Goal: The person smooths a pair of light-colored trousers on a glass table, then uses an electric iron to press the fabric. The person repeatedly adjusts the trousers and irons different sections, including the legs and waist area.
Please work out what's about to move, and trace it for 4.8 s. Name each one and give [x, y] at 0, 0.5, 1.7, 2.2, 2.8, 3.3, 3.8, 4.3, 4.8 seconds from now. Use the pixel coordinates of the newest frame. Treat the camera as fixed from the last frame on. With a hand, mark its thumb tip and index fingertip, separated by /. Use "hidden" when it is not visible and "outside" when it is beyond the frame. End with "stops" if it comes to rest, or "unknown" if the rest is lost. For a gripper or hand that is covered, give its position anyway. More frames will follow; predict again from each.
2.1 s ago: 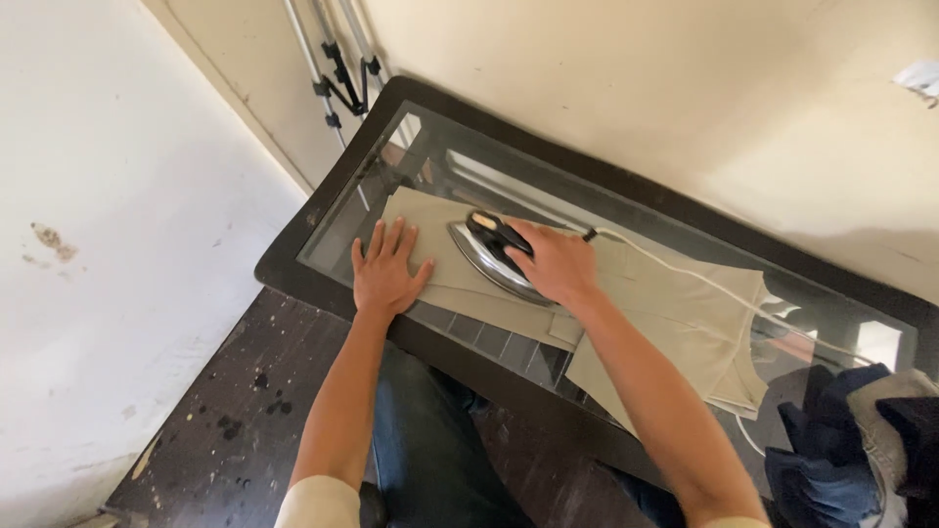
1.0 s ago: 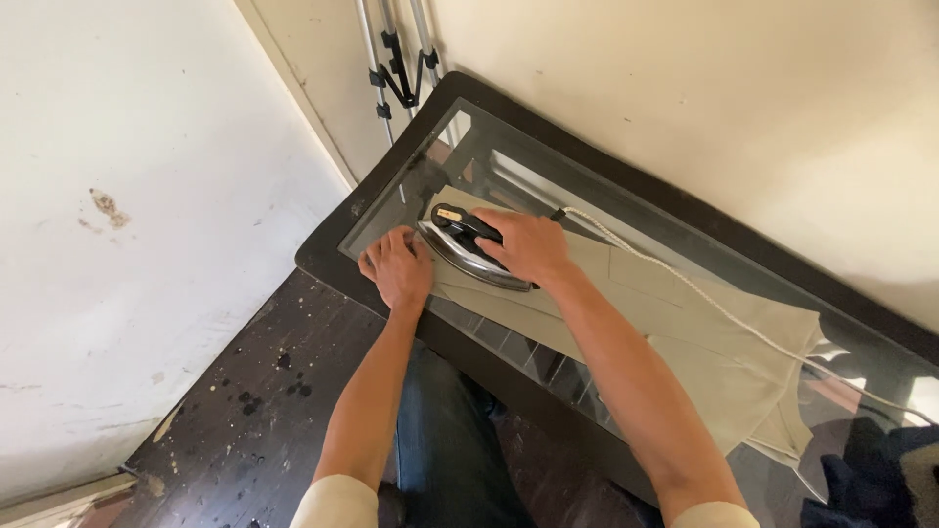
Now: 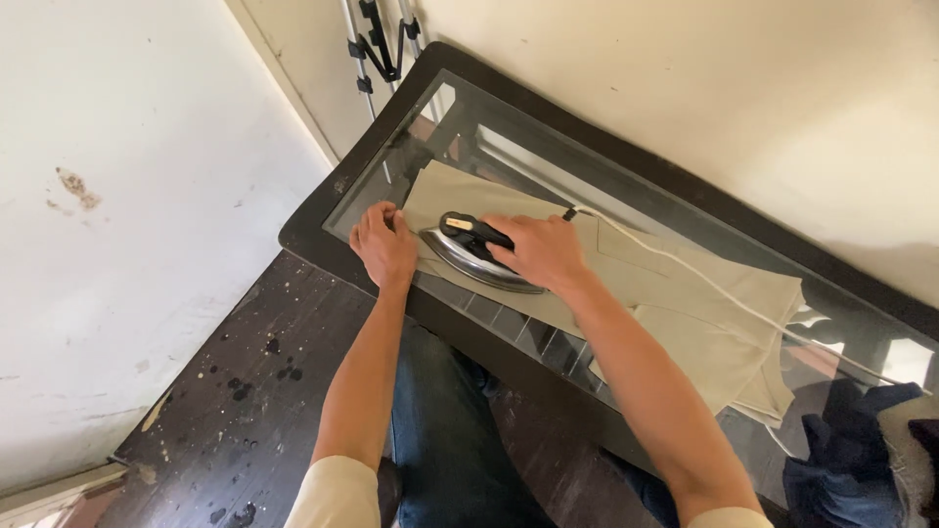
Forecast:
black and chrome electric iron: [484, 252] [489, 259] [647, 305] [655, 308] [693, 329] [738, 344] [711, 350] [707, 360] [707, 357]
left hand: [394, 215]/[392, 212] [357, 225]/[351, 215] [401, 264]/[389, 253] [384, 252]/[384, 249] [475, 328]/[477, 281] [534, 260]/[543, 242] [649, 312]/[652, 279] [650, 315]/[651, 281] [642, 313]/[651, 282]
right hand: [488, 242]/[482, 215] [496, 250]/[485, 225] [656, 299]/[668, 271] [670, 304]/[677, 276] [717, 326]/[728, 298] [761, 349]/[779, 315] [727, 351]/[737, 312] [717, 363]/[732, 323] [720, 359]/[732, 320]

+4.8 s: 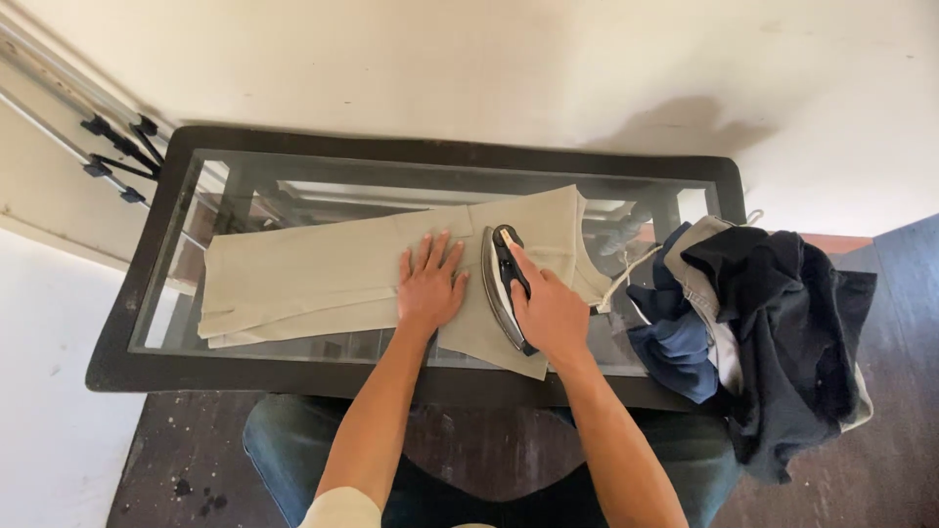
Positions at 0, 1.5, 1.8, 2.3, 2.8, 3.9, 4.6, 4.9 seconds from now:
black and chrome electric iron: [509, 286] [562, 295] [562, 300] [509, 275] [531, 288] [537, 204] [509, 197] [536, 197]
right hand: [518, 283]/[513, 247] [580, 287]/[580, 250] [573, 292]/[569, 252] [514, 270]/[509, 229] [545, 286]/[539, 244] [544, 193]/[551, 151] [516, 179]/[517, 145] [544, 181]/[545, 147]

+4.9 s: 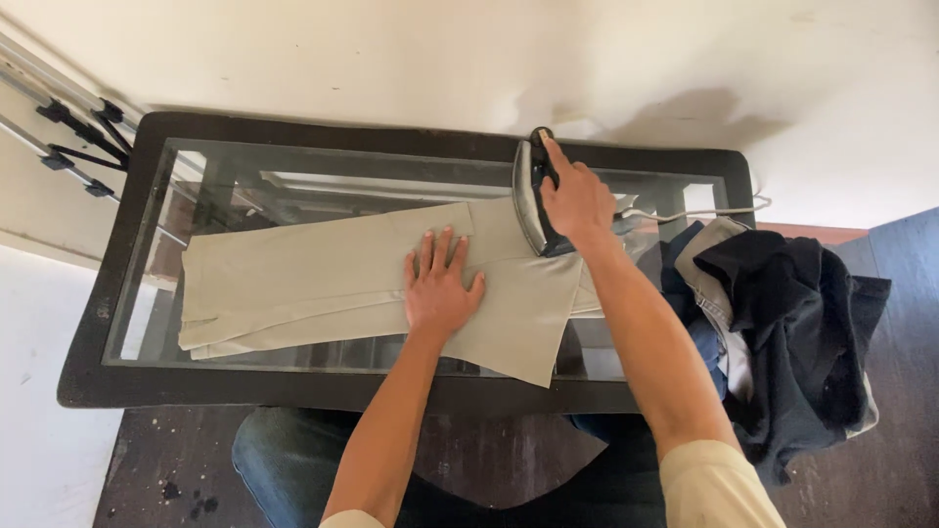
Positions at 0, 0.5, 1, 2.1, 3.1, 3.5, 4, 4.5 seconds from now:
black and chrome electric iron: [540, 195] [544, 193] [543, 189] [536, 192] [527, 189] [603, 201] [639, 264] [649, 261]
left hand: [481, 277]/[464, 242] [482, 277]/[465, 242] [482, 277]/[465, 242] [481, 277]/[465, 243] [482, 278]/[465, 242] [482, 280]/[465, 243] [495, 251]/[483, 223] [565, 255]/[548, 220]
right hand: [549, 179]/[551, 141] [554, 177]/[557, 139] [551, 171]/[558, 136] [543, 174]/[553, 139] [531, 171]/[542, 136] [623, 183]/[635, 141] [659, 255]/[676, 216] [674, 259]/[691, 224]

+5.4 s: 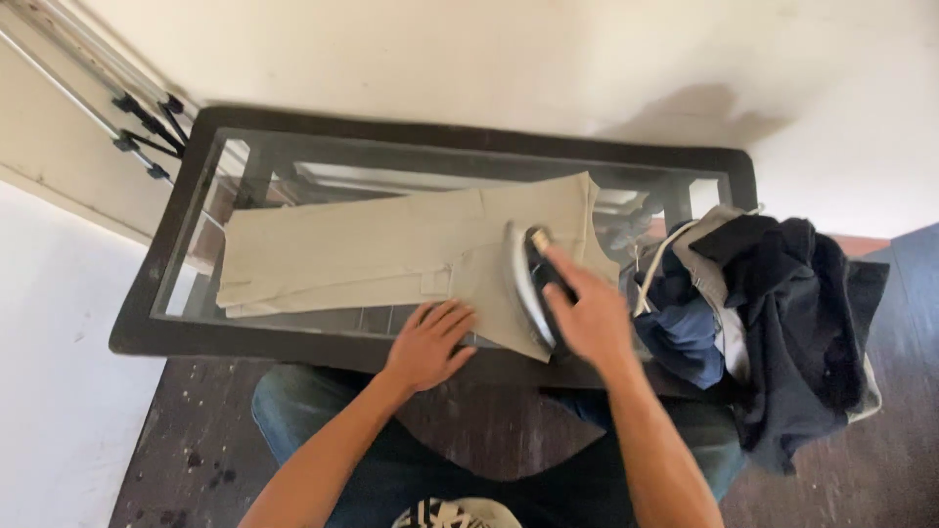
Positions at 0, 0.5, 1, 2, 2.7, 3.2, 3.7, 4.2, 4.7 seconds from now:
black and chrome electric iron: [538, 289] [496, 296] [491, 290] [494, 312] [477, 308] [479, 314] [525, 336] [514, 335] [501, 335]
left hand: [475, 350]/[474, 319] [456, 307]/[439, 311] [451, 307]/[442, 313] [453, 317]/[441, 320] [453, 321]/[434, 321] [446, 323]/[422, 328] [446, 323]/[421, 328] [444, 326]/[423, 327] [440, 328]/[423, 328]
right hand: [548, 288]/[546, 248] [505, 294]/[498, 261] [499, 285]/[500, 246] [517, 307]/[503, 279] [485, 300]/[480, 283] [482, 310]/[476, 285] [531, 330]/[524, 301] [525, 332]/[515, 309] [513, 334]/[502, 309]

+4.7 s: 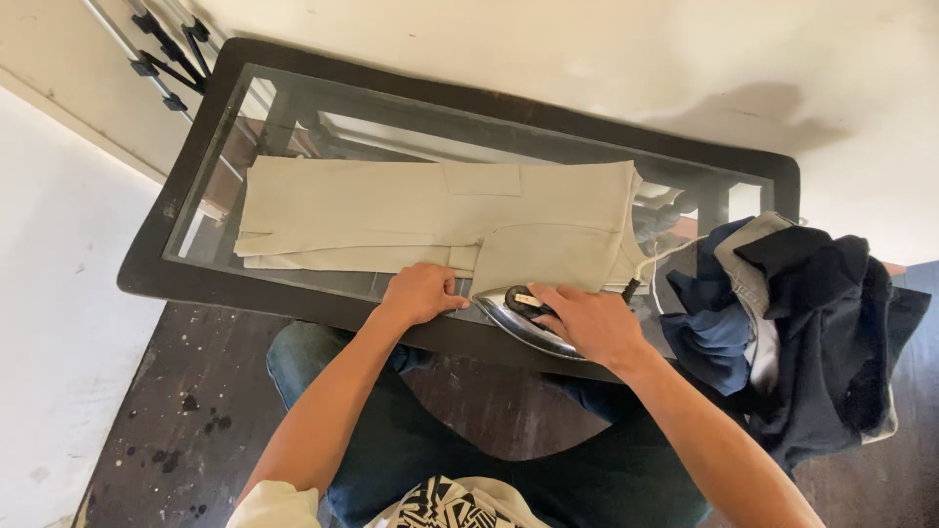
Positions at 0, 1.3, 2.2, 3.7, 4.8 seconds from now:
black and chrome electric iron: [531, 318] [527, 263] [527, 266] [581, 262] [618, 264]
right hand: [544, 320]/[534, 293] [536, 261]/[525, 237] [533, 264]/[522, 235] [583, 262]/[605, 247] [618, 255]/[645, 254]

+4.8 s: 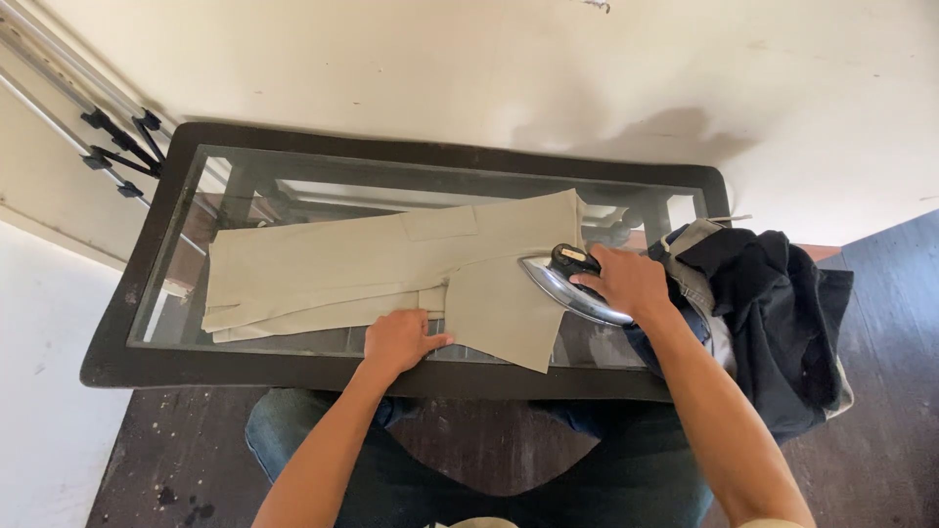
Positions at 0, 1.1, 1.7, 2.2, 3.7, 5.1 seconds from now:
black and chrome electric iron: [578, 285] [542, 290] [573, 290] [533, 299] [571, 268] [534, 296]
right hand: [576, 277]/[600, 272] [540, 291]/[557, 275] [574, 289]/[595, 275] [540, 304]/[554, 283] [566, 264]/[583, 243] [545, 292]/[537, 275]

